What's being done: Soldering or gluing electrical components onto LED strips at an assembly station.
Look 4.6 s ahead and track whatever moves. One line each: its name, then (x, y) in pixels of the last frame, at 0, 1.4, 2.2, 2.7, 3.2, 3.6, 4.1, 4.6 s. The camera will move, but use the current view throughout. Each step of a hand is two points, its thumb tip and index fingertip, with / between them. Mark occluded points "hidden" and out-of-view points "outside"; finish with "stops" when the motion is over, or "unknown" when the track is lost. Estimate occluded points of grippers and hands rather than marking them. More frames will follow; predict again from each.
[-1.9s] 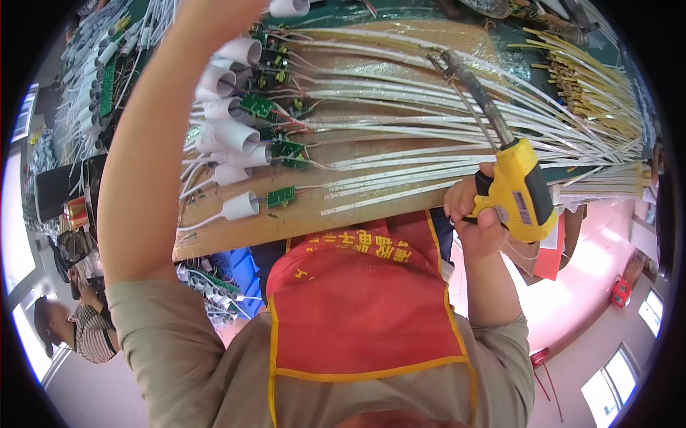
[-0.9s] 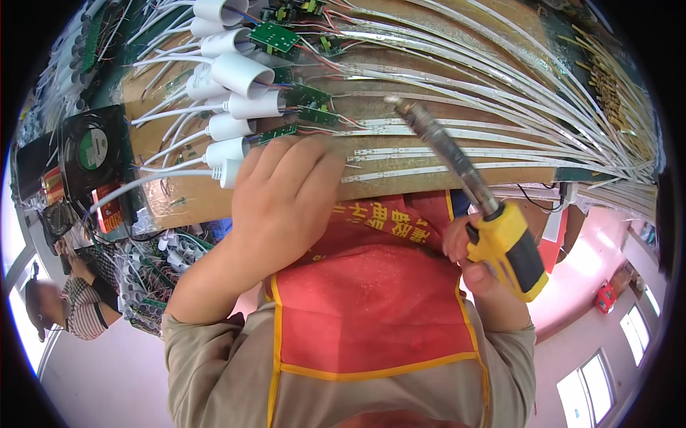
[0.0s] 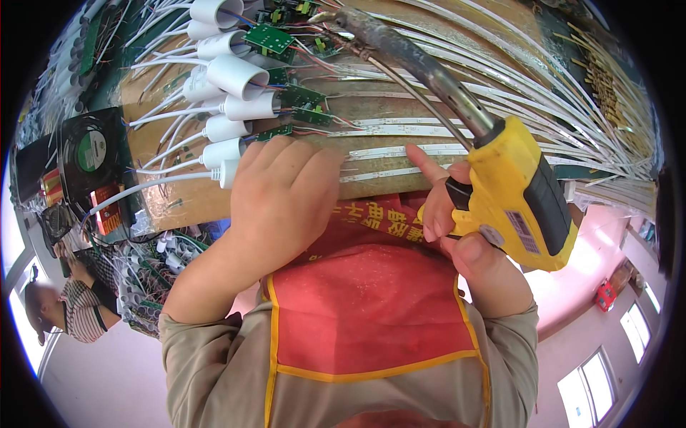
yellow soldering gun: (510, 184) (485, 194) (477, 259) (469, 254) (471, 252) (469, 251) (478, 255) (479, 254)
right hand: (439, 240)/(434, 167) (437, 253)/(416, 149) (438, 287)/(433, 252) (434, 278)/(435, 263) (435, 275)/(443, 271) (434, 275)/(441, 271) (441, 277)/(450, 271) (441, 276)/(449, 270)

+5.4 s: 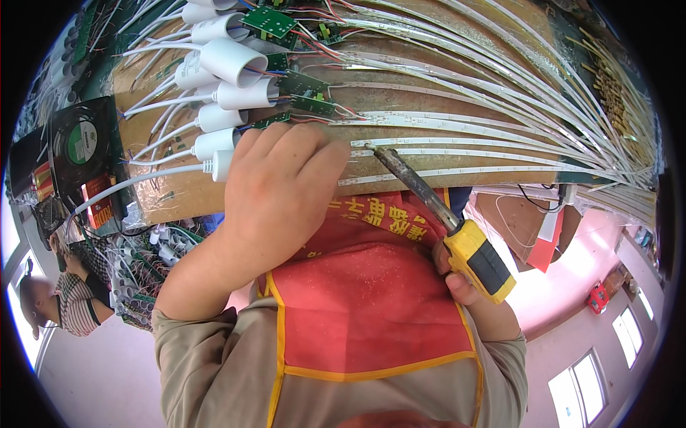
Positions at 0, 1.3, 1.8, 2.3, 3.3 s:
right hand: (438, 275)/(444, 270) (433, 276)/(430, 248) (443, 278)/(448, 269) stops

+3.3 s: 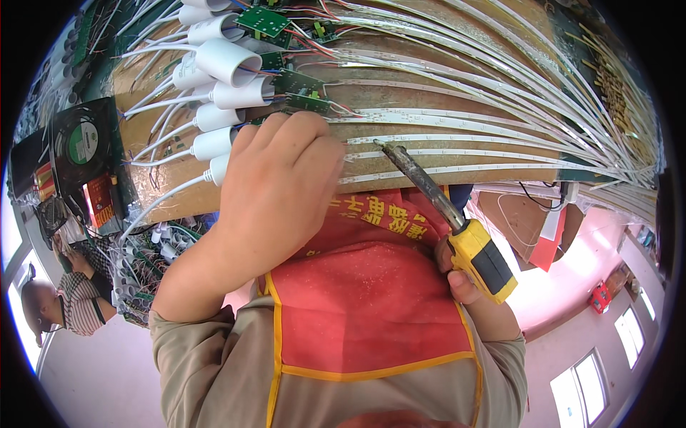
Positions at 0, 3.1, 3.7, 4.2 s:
yellow soldering gun: (479, 254) (480, 253) (501, 246) (525, 241)
white socket with cord and circuit board: (219, 170) hidden (220, 145) (221, 176)
white LED strip: (461, 137) (461, 137) (475, 130) (464, 120)
right hand: (441, 271)/(447, 267) (443, 274)/(447, 262) (463, 267)/(462, 248) (492, 272)/(485, 226)

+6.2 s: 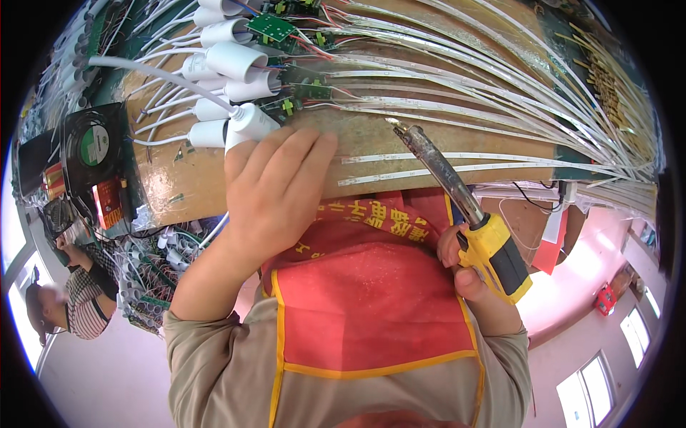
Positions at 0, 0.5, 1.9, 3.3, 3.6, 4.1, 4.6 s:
yellow soldering gun: (494, 250) (482, 262) (472, 259) (472, 259) (471, 259) stops
white socket with cord and circuit board: (252, 124) (260, 138) (262, 133) stops
left hand: (312, 158)/(330, 134) (311, 177)/(330, 157) (315, 180)/(331, 162) (317, 177)/(331, 162) (318, 178)/(332, 163) (323, 175)/(334, 162) (324, 171)/(333, 160)
right hand: (451, 275)/(454, 258) (439, 283)/(440, 254) (437, 285)/(432, 250) (440, 285)/(434, 253) (439, 283)/(433, 250) stops

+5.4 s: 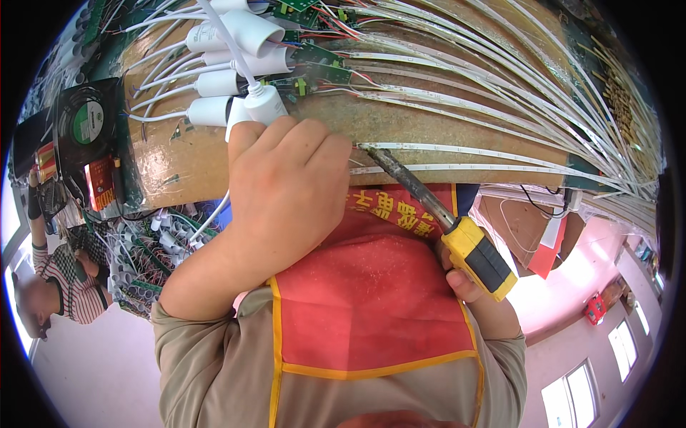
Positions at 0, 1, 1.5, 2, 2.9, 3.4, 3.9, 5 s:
left hand: (330, 156)/(342, 148) (330, 154)/(341, 149) (332, 155)/(342, 148) (332, 153)/(341, 149) (334, 183)/(344, 162) (334, 165)/(351, 152) (337, 156)/(352, 146) (337, 155)/(349, 144)
right hand: (438, 279)/(437, 244) (444, 279)/(442, 255) (446, 276)/(451, 267) (447, 276)/(454, 269) (447, 272)/(454, 270) (444, 273)/(450, 267) (445, 275)/(442, 253) (441, 279)/(439, 243)

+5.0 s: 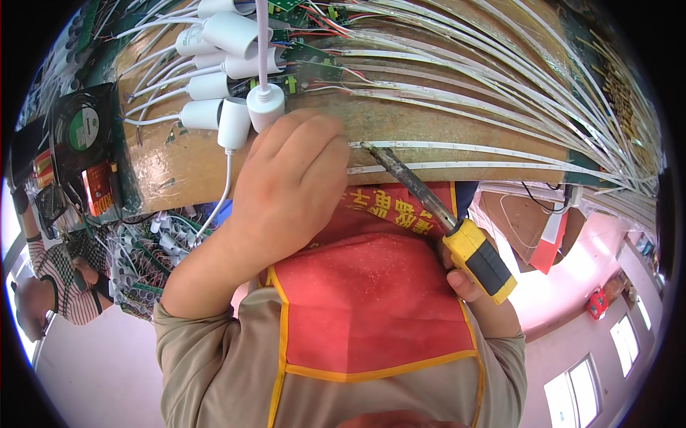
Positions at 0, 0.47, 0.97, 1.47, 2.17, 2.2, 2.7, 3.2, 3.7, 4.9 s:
yellow soldering gun: (476, 255) (474, 255) (474, 255) (480, 257) (493, 255) (493, 255) (504, 255) (532, 242) (539, 239) (488, 266)
white LED strip: (466, 148) (466, 148) (466, 148) (466, 148) (466, 148) (466, 148) (466, 148) (493, 125) (482, 122) (482, 122)
left hand: (332, 154)/(343, 143) (333, 156)/(343, 142) (332, 157)/(344, 143) (332, 159)/(345, 144) (332, 158)/(343, 144) (332, 158)/(343, 144) (334, 154)/(346, 140) (340, 162)/(355, 129) unknown
right hand: (440, 278)/(438, 242) (439, 280)/(435, 243) (441, 279)/(436, 243) (444, 277)/(440, 244) (448, 274)/(454, 257) (449, 273)/(454, 257) (464, 274)/(465, 249) (494, 273)/(499, 202) (503, 272)/(509, 197) (450, 285)/(448, 250)

